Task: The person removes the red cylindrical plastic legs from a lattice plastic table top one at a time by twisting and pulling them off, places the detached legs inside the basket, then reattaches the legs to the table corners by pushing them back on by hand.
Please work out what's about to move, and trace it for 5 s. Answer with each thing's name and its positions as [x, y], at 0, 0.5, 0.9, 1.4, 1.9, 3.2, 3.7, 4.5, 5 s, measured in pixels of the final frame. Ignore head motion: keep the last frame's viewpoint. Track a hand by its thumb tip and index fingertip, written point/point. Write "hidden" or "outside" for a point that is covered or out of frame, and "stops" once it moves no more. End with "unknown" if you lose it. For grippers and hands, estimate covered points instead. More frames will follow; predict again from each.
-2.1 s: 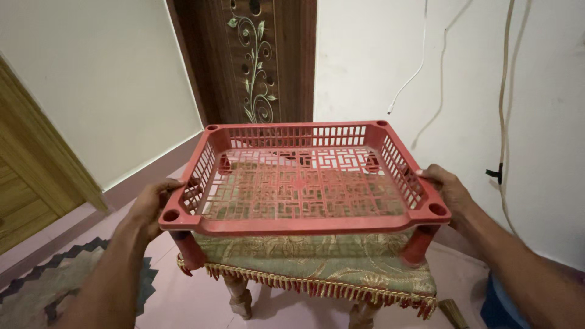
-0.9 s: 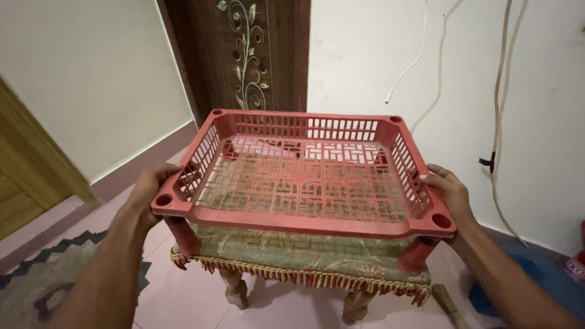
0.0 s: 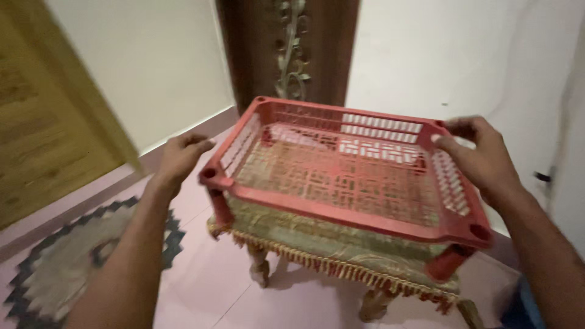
red cylindrical plastic leg: hidden hidden hidden hidden hidden [185, 91] [201, 116] [204, 118] [194, 120]
left hand: [212, 140]/[211, 138] [57, 241]/[47, 234] unknown
right hand: [440, 141]/[452, 129] [193, 179]/[194, 162] outside unknown

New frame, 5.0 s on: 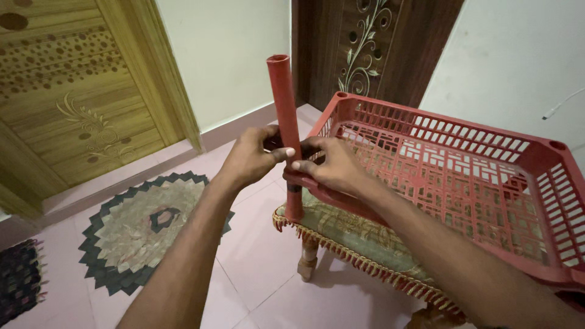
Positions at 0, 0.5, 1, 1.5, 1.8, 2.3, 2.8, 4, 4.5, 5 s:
red cylindrical plastic leg: [286, 114] [296, 119] [298, 121] [298, 121] [298, 124] [298, 126] [304, 119] [301, 124] stops
left hand: [290, 152]/[288, 137] [304, 122]/[288, 115] [322, 92]/[308, 112] [322, 86]/[314, 100] [318, 74]/[308, 100] [326, 109]/[312, 111] [320, 190]/[302, 152] [318, 182]/[309, 164] [321, 166]/[298, 144] [322, 150]/[312, 141]
right hand: [296, 165]/[296, 151] [295, 170]/[291, 159] [290, 176]/[291, 160] [284, 172]/[286, 154] [290, 178]/[291, 162] [286, 179]/[287, 159] [293, 140]/[280, 121] [274, 116]/[293, 118] [280, 102]/[292, 101] [272, 93]/[287, 101]

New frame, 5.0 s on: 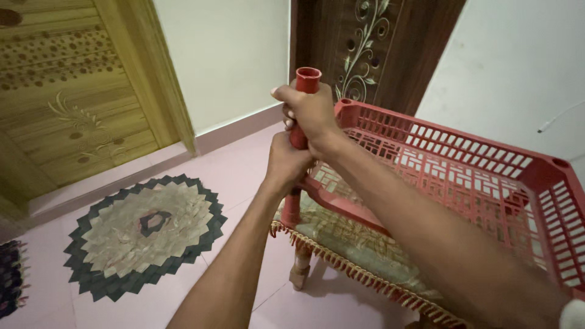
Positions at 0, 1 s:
left hand: [321, 150]/[312, 141] [332, 80]/[315, 102]
right hand: [273, 90]/[288, 98] [284, 174]/[290, 158]

